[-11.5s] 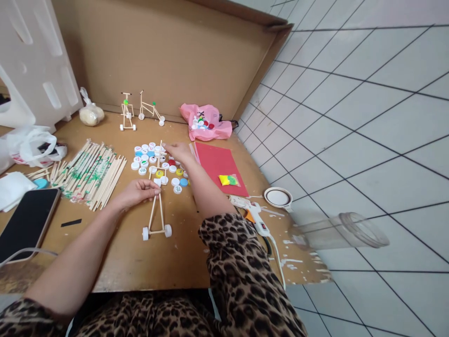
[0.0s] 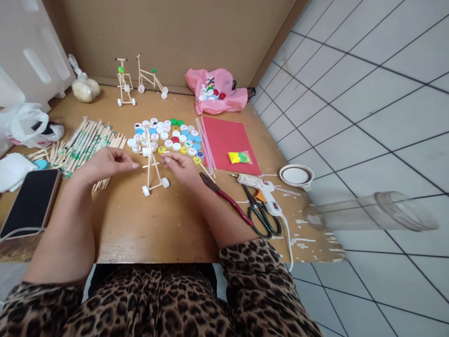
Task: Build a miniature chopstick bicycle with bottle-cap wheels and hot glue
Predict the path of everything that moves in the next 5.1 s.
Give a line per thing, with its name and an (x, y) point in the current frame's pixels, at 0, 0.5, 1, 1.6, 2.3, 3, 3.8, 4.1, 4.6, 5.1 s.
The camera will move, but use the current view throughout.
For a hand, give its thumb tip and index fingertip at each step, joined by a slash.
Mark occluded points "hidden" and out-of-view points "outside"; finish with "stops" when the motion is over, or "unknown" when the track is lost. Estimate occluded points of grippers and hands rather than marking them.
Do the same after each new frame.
left hand: (138, 165)/(130, 167) (147, 190)/(143, 183) (148, 191)/(143, 183) (146, 170)/(143, 171) (146, 170)/(144, 172) (145, 170)/(144, 171) (146, 170)/(144, 171) (146, 171)/(144, 172) (145, 171)/(145, 171) (142, 165)/(140, 165)
right hand: (162, 158)/(155, 157) (160, 177)/(157, 177) (160, 181)/(157, 185) (158, 180)/(156, 183) (157, 179)/(159, 185) (157, 180)/(159, 185) (157, 180)/(156, 184) (155, 174)/(155, 176) (154, 173)/(154, 173) (157, 170)/(156, 172)

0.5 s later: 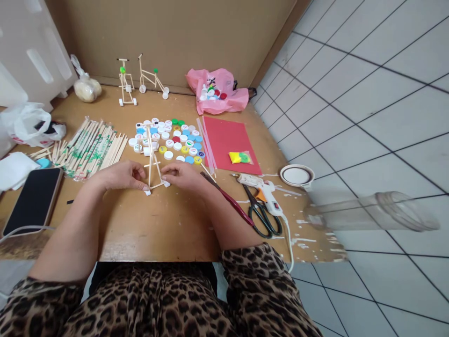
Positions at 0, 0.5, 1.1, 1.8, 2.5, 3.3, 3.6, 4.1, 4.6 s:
left hand: (148, 189)/(144, 182) (149, 190)/(144, 183) (147, 169)/(144, 170) (147, 169)/(145, 171) (147, 169)/(145, 170) (147, 169)/(145, 170) (147, 170)/(145, 171) (146, 170)/(146, 170) (143, 164)/(141, 164)

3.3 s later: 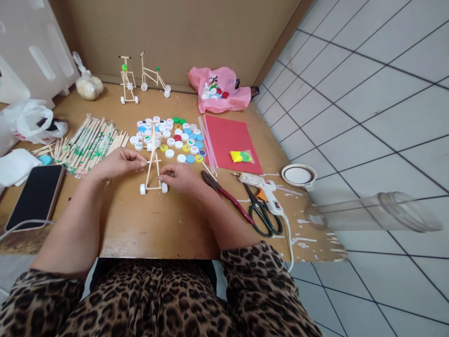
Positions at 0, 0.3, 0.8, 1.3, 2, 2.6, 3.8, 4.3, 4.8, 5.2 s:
chopstick bicycle frame with handlebar and front wheel: (153, 143) (152, 143) (153, 143) (153, 143) (153, 143) (153, 141) (146, 153) stops
A-shaped chopstick axle with two white cap wheels: (154, 177) (154, 177) (154, 176) (154, 177) (154, 177) (153, 179) (163, 178) (173, 181) (173, 181) (180, 187)
left hand: (149, 167)/(146, 168) (149, 168)/(146, 169) (147, 168)/(148, 168) (145, 161)/(143, 161) (139, 144)/(139, 141) (149, 142)/(153, 132) (144, 158)/(140, 155) (144, 157)/(140, 154) (142, 150)/(134, 150) (138, 149)/(130, 146)
right hand: (159, 177)/(158, 181) (158, 171)/(157, 173) (157, 170)/(156, 170) (159, 167)/(158, 170) (161, 161)/(163, 158) (149, 159)/(159, 157) (162, 161)/(166, 161) (164, 162)/(161, 155) (163, 164)/(160, 153) (169, 175)/(159, 162)

